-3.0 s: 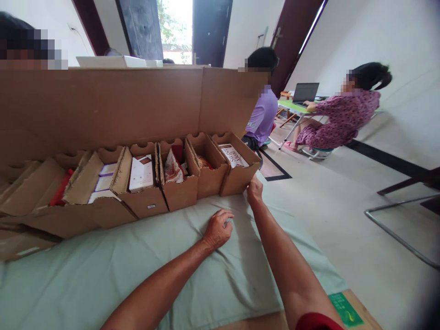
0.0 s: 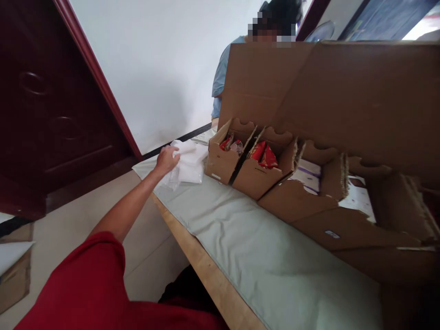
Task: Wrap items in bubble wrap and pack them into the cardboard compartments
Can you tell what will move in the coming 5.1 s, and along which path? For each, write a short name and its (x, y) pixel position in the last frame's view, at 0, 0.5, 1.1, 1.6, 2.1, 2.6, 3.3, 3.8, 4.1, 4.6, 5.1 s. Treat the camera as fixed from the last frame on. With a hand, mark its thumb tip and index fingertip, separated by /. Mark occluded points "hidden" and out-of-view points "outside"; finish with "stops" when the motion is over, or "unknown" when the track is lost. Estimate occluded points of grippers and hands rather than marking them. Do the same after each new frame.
bubble wrap sheet: (179, 158) (175, 142) (233, 232) (231, 232) (271, 263) (277, 264) (288, 276) (290, 284) (290, 284) (287, 275) (281, 286)
left hand: (178, 155)/(180, 152) (175, 140)/(178, 140) outside (248, 323)/(254, 329) (235, 253)/(241, 253) (229, 251)/(234, 248) (241, 229)/(247, 220) (271, 235)/(283, 227) (262, 230)/(266, 232) (243, 239)/(247, 243) (254, 237)/(260, 228)

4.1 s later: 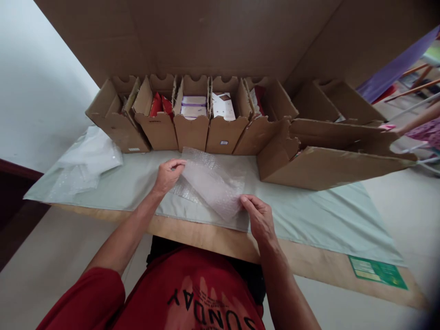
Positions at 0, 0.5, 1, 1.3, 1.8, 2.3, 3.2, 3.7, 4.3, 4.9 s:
bubble wrap sheet: (212, 187) (207, 183) (210, 192) (214, 189) (210, 185) (206, 188) (188, 186) (190, 187) (188, 182) (187, 183)
left hand: (182, 166)/(187, 165) (169, 181)/(174, 182) (181, 175)/(185, 166) (189, 176)/(191, 172) (191, 163)/(192, 159) (181, 166)/(181, 161) (159, 176)/(158, 165) (158, 179)/(159, 167) unknown
right hand: (241, 196)/(238, 203) (244, 177)/(242, 185) (242, 184)/(242, 184) (252, 178)/(250, 178) (243, 174)/(246, 171) (235, 180)/(242, 167) (224, 203)/(217, 196) (230, 201)/(230, 196) (218, 184)/(220, 188) (217, 192)/(224, 177)

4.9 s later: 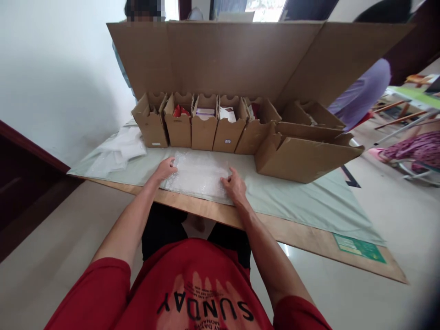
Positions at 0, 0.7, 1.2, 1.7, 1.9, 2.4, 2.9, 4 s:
bubble wrap sheet: (198, 173) (211, 177) (211, 169) (212, 170) (212, 172) (211, 173) (210, 174) (205, 175)
left hand: (175, 169)/(176, 159) (198, 184)/(206, 181) (197, 178)/(201, 178) (190, 169)/(188, 173) (189, 169)/(188, 172) (210, 181)/(213, 172) (210, 184)/(212, 174) (202, 193)/(209, 185)
right hand: (223, 178)/(228, 168) (234, 181)/(228, 174) (227, 179)/(224, 181) (233, 174)/(235, 179) (233, 174)/(237, 173) (232, 175)/(237, 171) (229, 174)/(234, 164) (230, 193)/(234, 176)

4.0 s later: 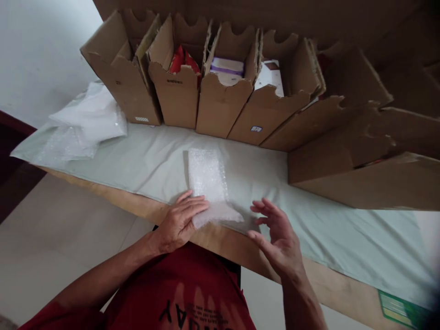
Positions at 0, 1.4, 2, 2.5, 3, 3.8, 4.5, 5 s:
cardboard bin with orange snack packet: (371, 163) (371, 163) (371, 163) (371, 163) (371, 163) (404, 179) (403, 172) (415, 172)
bubble wrap sheet: (209, 187) (205, 176) (206, 185) (209, 192) (233, 209) (319, 190) outside (384, 149)
left hand: (200, 219)/(212, 207) (184, 201)/(188, 177) (193, 184)/(192, 183) (194, 187)/(187, 169) (225, 214)/(233, 210) (413, 166)/(439, 144) (388, 181)/(363, 188) (379, 177)/(362, 184)
right hand: (244, 226)/(257, 198) (207, 199)/(195, 192) (211, 183)/(210, 172) (212, 188)/(215, 190) (239, 229)/(249, 185) unknown

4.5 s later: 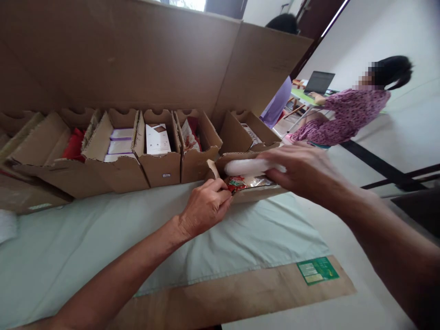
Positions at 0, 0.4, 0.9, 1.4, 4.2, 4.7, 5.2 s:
cardboard bin with orange snack packet: (251, 177) (252, 177) (251, 181) (252, 179) (204, 235) (219, 244) (189, 242)
bubble wrap sheet: (249, 167) (228, 172) (202, 205) (157, 261) stops
left hand: (230, 195)/(228, 201) (228, 193)/(228, 198) (228, 191)/(228, 196) (212, 195)/(206, 167) (150, 244)/(167, 213) (154, 275)/(158, 225) (101, 276)/(123, 218)
right hand: (266, 164)/(261, 166) (233, 170)/(229, 172) (220, 173)/(220, 177) (299, 158)/(295, 157) outside/(187, 305) (239, 247)/(243, 231) (225, 253)/(235, 231)

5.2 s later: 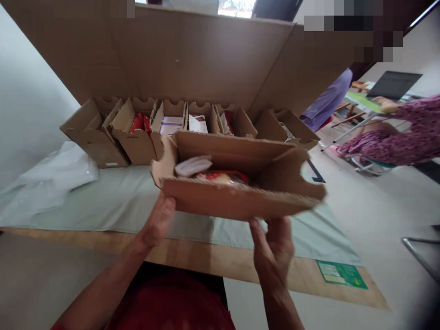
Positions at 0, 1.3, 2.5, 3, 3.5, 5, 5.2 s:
cardboard bin with orange snack packet: (236, 180) (273, 180) (262, 140) stops
cardboard bin with red-white bag: (236, 122) (236, 122) (236, 122) (236, 122) (230, 139) (284, 173) (277, 176)
red and white snack bag: (226, 122) (226, 122) (226, 122) (226, 122) (226, 122) (226, 122) (270, 172)
left hand: (173, 196)/(180, 174) (239, 215)/(236, 190) (241, 210)/(242, 188) (238, 211)/(246, 200) (236, 208)/(242, 198) (238, 202)/(234, 182) (234, 201)/(233, 183)

